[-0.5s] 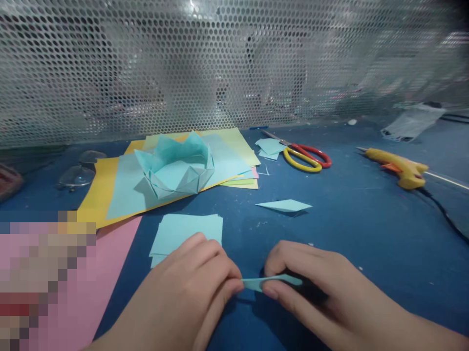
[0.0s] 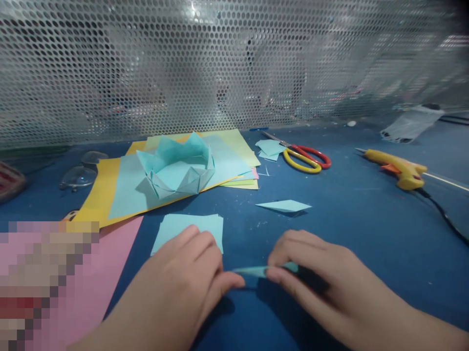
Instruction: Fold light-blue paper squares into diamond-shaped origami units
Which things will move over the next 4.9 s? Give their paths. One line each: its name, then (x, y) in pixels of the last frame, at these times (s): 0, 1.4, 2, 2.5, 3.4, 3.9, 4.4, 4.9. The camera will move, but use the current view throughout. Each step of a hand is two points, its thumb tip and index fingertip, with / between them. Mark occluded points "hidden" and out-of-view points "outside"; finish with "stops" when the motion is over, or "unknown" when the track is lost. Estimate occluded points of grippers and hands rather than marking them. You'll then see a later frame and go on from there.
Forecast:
light-blue folded paper diamond: (264, 270) (294, 222) stops
light-blue paper square: (188, 227) (239, 272) (236, 285) (237, 289) (236, 284) stops
left hand: (235, 269)/(216, 281) (235, 281)/(243, 257) (250, 284)/(244, 269) (229, 285)/(240, 283) (219, 278)/(226, 284) (214, 278)/(227, 298) (213, 279)/(225, 300) (207, 280)/(222, 300)
right hand: (274, 257)/(273, 279) (276, 258)/(267, 232) (272, 280)/(262, 291) (272, 272)/(261, 287) (278, 273)/(235, 282) (276, 274)/(235, 281) (275, 273)/(233, 280) (276, 275)/(230, 275)

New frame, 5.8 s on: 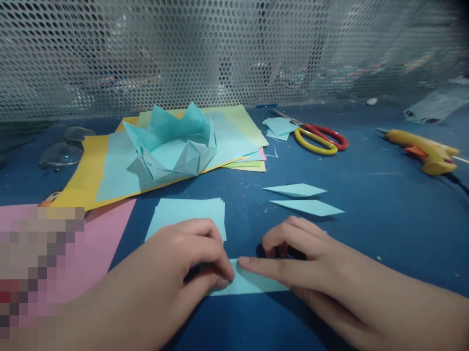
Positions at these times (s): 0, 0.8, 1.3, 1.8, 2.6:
left hand: (209, 267)/(228, 290) (208, 265)/(222, 284) (206, 269)/(211, 282) (193, 274)/(215, 283) (218, 277)/(234, 273)
right hand: (293, 269)/(234, 264) (296, 271)/(239, 262) (309, 265)/(285, 271) (307, 271)/(287, 285) (281, 285)/(282, 287)

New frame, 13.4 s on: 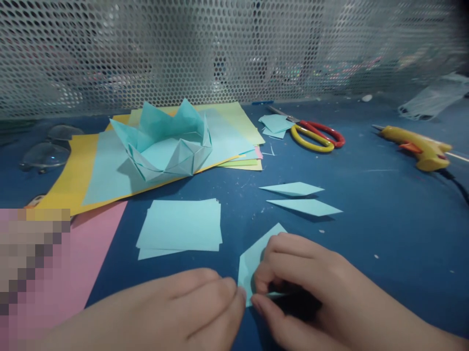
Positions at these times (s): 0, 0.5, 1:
right hand: (269, 292)/(265, 313) (268, 291)/(263, 308) (267, 290)/(263, 303)

